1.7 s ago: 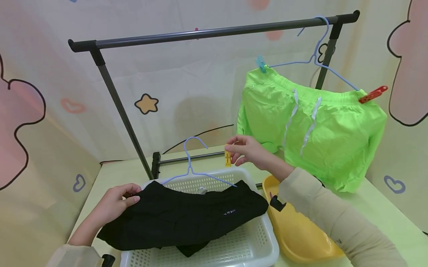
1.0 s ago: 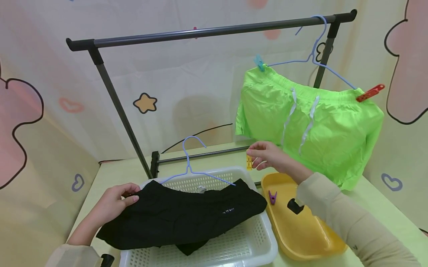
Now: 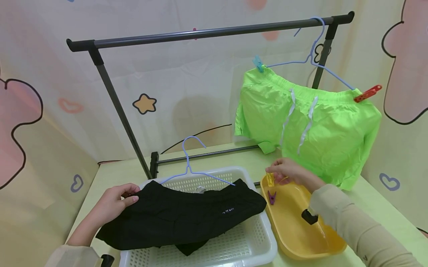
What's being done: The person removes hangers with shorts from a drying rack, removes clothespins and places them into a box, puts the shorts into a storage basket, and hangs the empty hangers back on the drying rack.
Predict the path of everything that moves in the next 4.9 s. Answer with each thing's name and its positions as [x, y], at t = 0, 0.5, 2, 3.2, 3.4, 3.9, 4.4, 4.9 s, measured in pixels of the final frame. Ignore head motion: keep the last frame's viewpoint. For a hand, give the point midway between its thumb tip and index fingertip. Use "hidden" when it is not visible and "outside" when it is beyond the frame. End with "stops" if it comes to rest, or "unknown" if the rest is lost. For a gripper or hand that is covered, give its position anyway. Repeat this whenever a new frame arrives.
yellow clothespin: [270, 179] [279, 189] [282, 197] stops
right hand: [267, 168] [275, 177] [277, 187] [282, 181] [281, 176] [266, 167] [248, 168] [238, 174]

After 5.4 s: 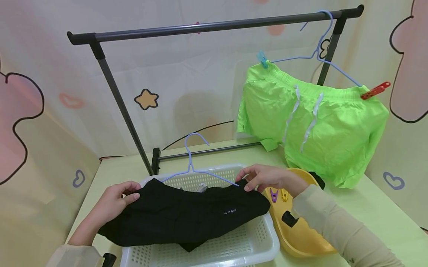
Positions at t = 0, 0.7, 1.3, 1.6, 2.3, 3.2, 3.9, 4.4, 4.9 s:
blue wire hanger: [191, 171] [189, 171] [186, 172] [184, 173] [185, 175] [172, 173] [171, 163] [185, 168] [196, 170]
left hand: [148, 189] [152, 188] [164, 183] [169, 181] [176, 183] [160, 179] [159, 174] [174, 178] [184, 180]
right hand: [241, 183] [241, 181] [240, 179] [239, 178] [242, 176] [257, 178] [252, 188] [247, 197] [245, 193]

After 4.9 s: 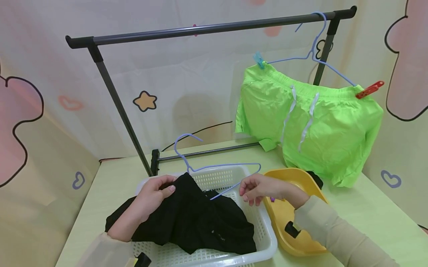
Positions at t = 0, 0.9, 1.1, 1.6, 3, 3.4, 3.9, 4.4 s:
black shorts: [186, 217] [187, 218] [187, 217] [187, 219] [185, 225] stops
blue wire hanger: [194, 171] [202, 171] [203, 172] [207, 172] [226, 162] [228, 158] [230, 153] [230, 145]
left hand: [182, 181] [192, 183] [194, 183] [197, 186] [178, 195] [169, 196] [161, 202] [155, 206]
right hand: [243, 193] [227, 163] [225, 163] [223, 164] [245, 147] [247, 144] [249, 140] [250, 131]

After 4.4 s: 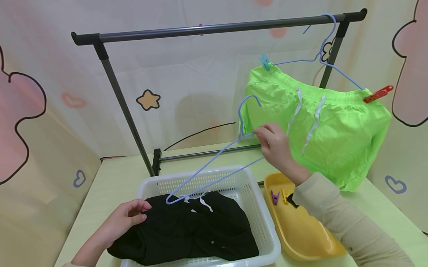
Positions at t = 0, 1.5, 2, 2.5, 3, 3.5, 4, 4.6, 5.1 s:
black shorts: [185, 228] [183, 228] [183, 228] [183, 228] [183, 228] [183, 228] [182, 228] [193, 227] [207, 239]
blue wire hanger: [234, 147] [214, 116] [207, 99] [201, 79] [202, 70] [208, 76] [212, 83] stops
left hand: [157, 206] [131, 197] unknown
right hand: [255, 133] [232, 101] [227, 84] [222, 68] [221, 62] [227, 70] [231, 75] [229, 78] [235, 89]

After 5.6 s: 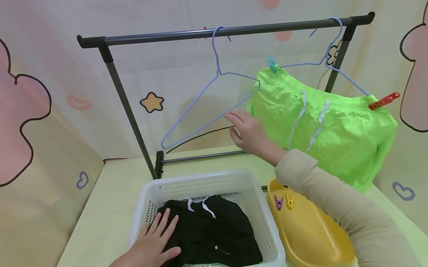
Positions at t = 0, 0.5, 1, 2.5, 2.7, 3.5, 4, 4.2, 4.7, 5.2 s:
right hand: [229, 122] [221, 153] [223, 180] [247, 182] [252, 169] [280, 122] [298, 107] [306, 101] [320, 90] [335, 81]

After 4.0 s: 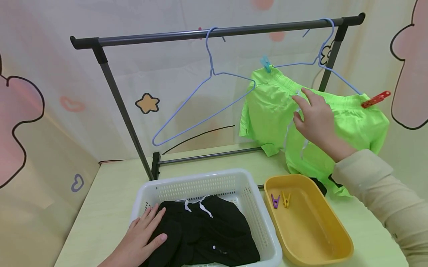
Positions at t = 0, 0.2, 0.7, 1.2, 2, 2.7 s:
right hand: [292, 107] [300, 101] [314, 90] [328, 81] [336, 87] unknown

